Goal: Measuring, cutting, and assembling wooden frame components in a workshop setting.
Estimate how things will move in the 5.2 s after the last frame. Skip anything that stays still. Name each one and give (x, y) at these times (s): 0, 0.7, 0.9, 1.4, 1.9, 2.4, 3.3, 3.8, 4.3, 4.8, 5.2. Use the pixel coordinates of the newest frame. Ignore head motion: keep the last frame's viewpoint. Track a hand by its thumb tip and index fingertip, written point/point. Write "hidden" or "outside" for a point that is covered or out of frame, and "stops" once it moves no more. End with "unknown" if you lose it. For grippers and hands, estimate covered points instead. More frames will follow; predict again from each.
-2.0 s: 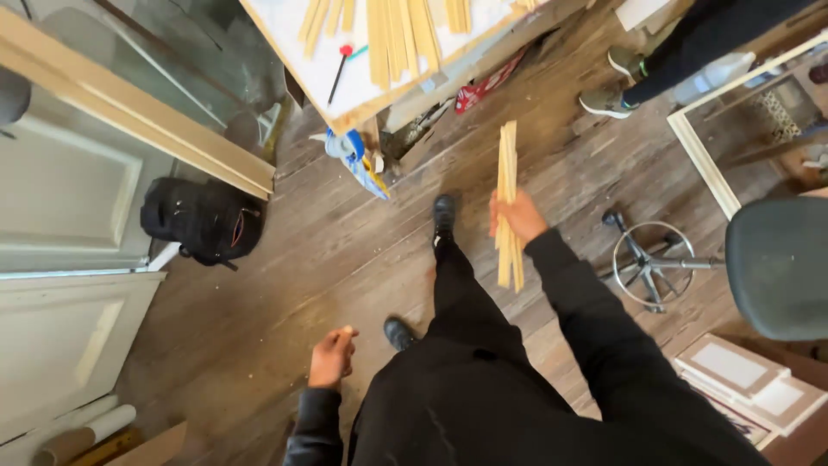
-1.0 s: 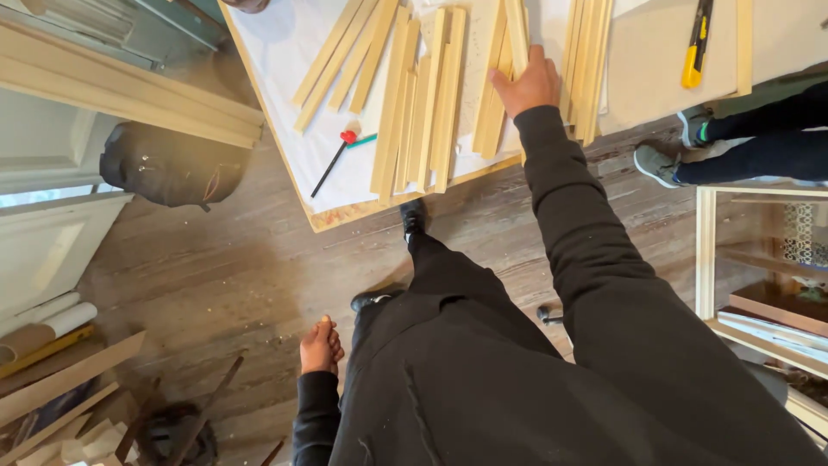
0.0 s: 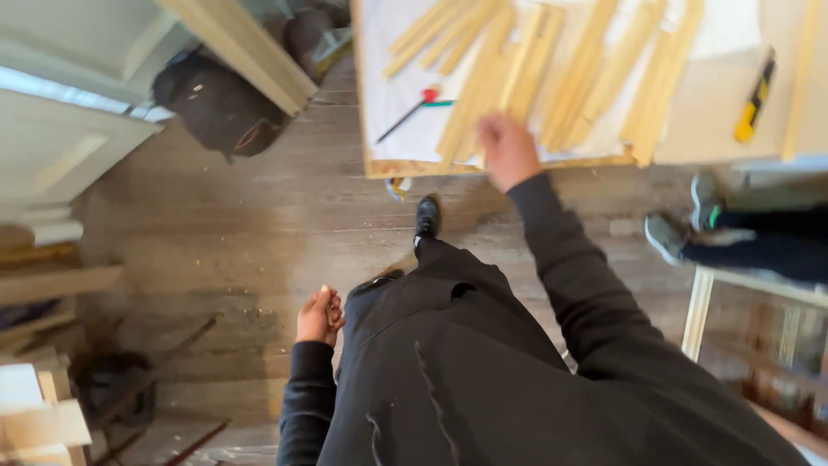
small wooden offcut block: (325, 290) outside outside outside outside outside outside stops
left hand: (325, 287)/(332, 295) (248, 454)/outside outside outside outside outside outside outside outside outside outside
right hand: (482, 128)/(482, 126) outside outside outside outside outside outside unknown

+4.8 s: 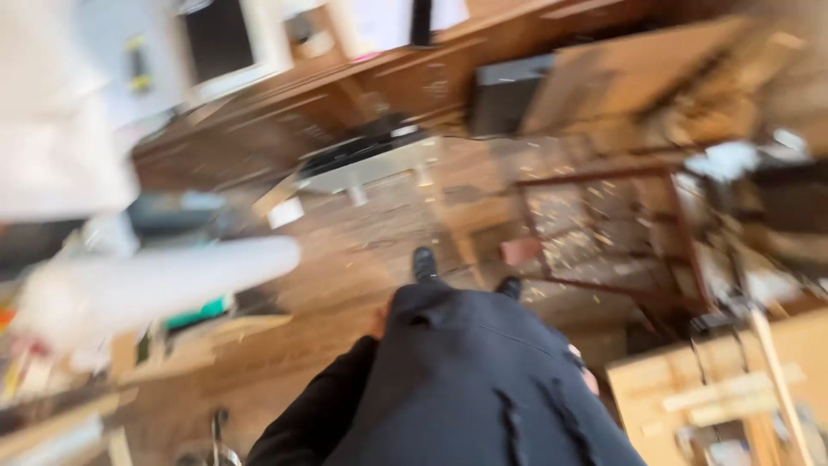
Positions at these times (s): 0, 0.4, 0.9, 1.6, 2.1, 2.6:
left hand: (406, 308)/(405, 313) (382, 283)/(369, 292) (469, 245)/(456, 252) (477, 154)/(465, 157) (509, 117)/(497, 119) (523, 113)/(514, 111)
right hand: (551, 356)/(551, 383) (547, 379)/(523, 396) (680, 351)/(676, 367) outside outside outside

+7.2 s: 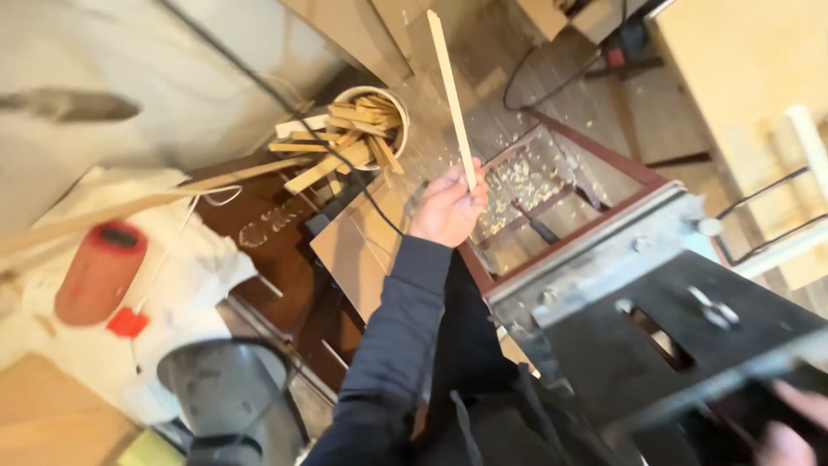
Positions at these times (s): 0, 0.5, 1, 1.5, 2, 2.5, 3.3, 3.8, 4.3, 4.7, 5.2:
short pale wooden molding strip: (452, 101) outside outside outside outside (783, 447) outside outside outside outside outside
left hand: (462, 179)/(475, 164) outside outside outside outside outside/(762, 454) outside outside outside outside outside

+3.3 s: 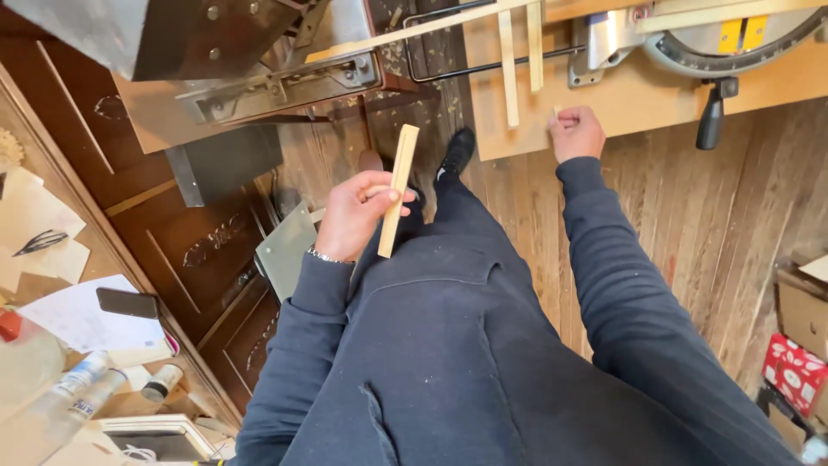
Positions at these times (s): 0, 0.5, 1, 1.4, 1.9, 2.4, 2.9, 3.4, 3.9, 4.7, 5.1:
small wooden offcut block: (558, 114) (558, 114) (560, 117) (562, 119) (497, 176) (433, 128) (425, 146) (420, 156) (423, 160) (422, 164) (416, 173)
short pale wooden molding strip: (397, 190) (408, 187) (404, 193) (402, 191) (399, 182) (414, 213) (415, 230) (415, 236) (414, 242) (417, 239) (415, 235)
left hand: (393, 192)/(400, 180) (407, 190)/(410, 180) (406, 197)/(404, 191) (402, 194)/(398, 188) (398, 182)/(394, 175) (415, 215)/(412, 206) (416, 233)/(414, 204) (410, 223)/(412, 190) (411, 213)/(409, 175) (413, 208)/(408, 171) (402, 196)/(405, 168)
right hand: (553, 117)/(563, 116) (443, 154)/(435, 141) (502, 131)/(504, 126) (548, 123)/(563, 110) (493, 187)/(500, 174) (437, 122)/(434, 103) (417, 140)/(427, 119) (409, 155)/(415, 133) (421, 157)/(422, 134) (420, 160)/(420, 141) (413, 170)/(413, 150)

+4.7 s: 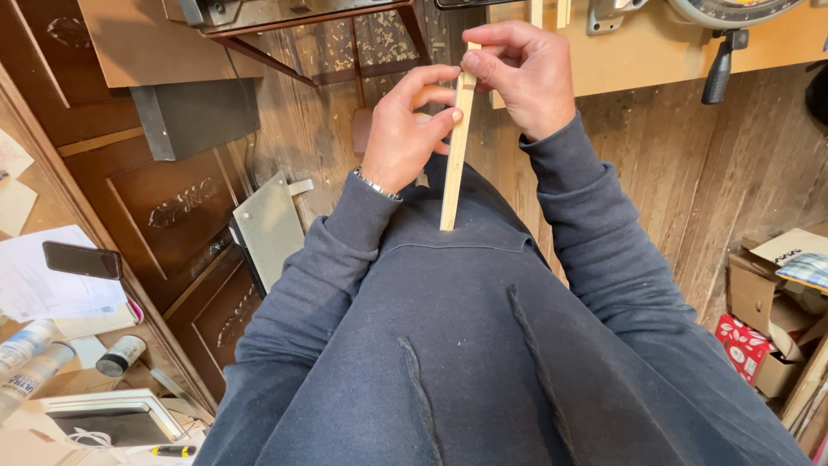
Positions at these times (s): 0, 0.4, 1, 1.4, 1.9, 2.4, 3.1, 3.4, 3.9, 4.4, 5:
small wooden offcut block: (471, 63) (462, 75) (455, 96) (452, 111) (446, 137) (447, 149) (426, 149) (426, 151) (433, 149) (431, 145) (429, 153)
short pale wooden molding strip: (457, 151) (453, 150) (449, 150) (448, 149) (444, 151) (445, 155) (418, 141) (421, 143) (430, 144) (430, 138) (428, 145)
left hand: (456, 114)/(454, 71) (443, 102)/(447, 72) (440, 103)/(443, 69) (438, 102)/(442, 67) (432, 106)/(439, 65) (432, 122)/(444, 83) (416, 142)/(429, 115) (414, 143)/(432, 110) (422, 136)/(447, 105) (416, 131)/(443, 97) (415, 141)/(440, 111)
right hand: (472, 55)/(470, 37) (461, 69)/(461, 48) (456, 98)/(464, 56) (453, 110)/(460, 75) (448, 132)/(452, 101) (448, 146)/(455, 125) (436, 188)/(443, 166) (445, 172)/(454, 145) (436, 174)/(448, 128) (439, 168)/(457, 139) (434, 171)/(439, 134)

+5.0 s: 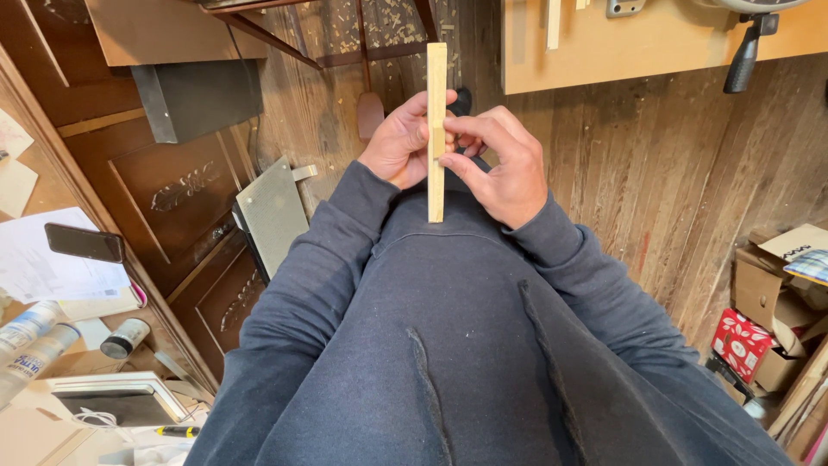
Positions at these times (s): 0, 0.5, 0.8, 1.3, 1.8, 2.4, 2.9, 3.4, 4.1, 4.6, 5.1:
small wooden offcut block: (437, 140) (446, 118) (446, 104) (444, 101) (430, 122) (417, 184) (407, 212) (493, 180) (614, 25) (614, 25) hidden
short pale wooden molding strip: (436, 132) (443, 147) (441, 150) (440, 148) (435, 141) (406, 137) (395, 139) (434, 112) (599, 134) (702, 127) outside
left hand: (423, 127)/(449, 96) (431, 142)/(455, 120) (430, 145)/(452, 133) (429, 145)/(450, 134) (424, 136)/(445, 121) (394, 127)/(408, 102) (383, 130)/(396, 105) (430, 104)/(442, 80) (604, 129)/(606, 116) (690, 143)/(695, 129) outside
right hand: (442, 159)/(448, 121) (453, 135)/(461, 99) (454, 119)/(464, 79) (451, 118)/(470, 65) (441, 142)/(445, 102) (429, 196)/(421, 166) (415, 226)/(416, 198) (492, 190)/(495, 173) (600, 136)/(603, 141) outside outside

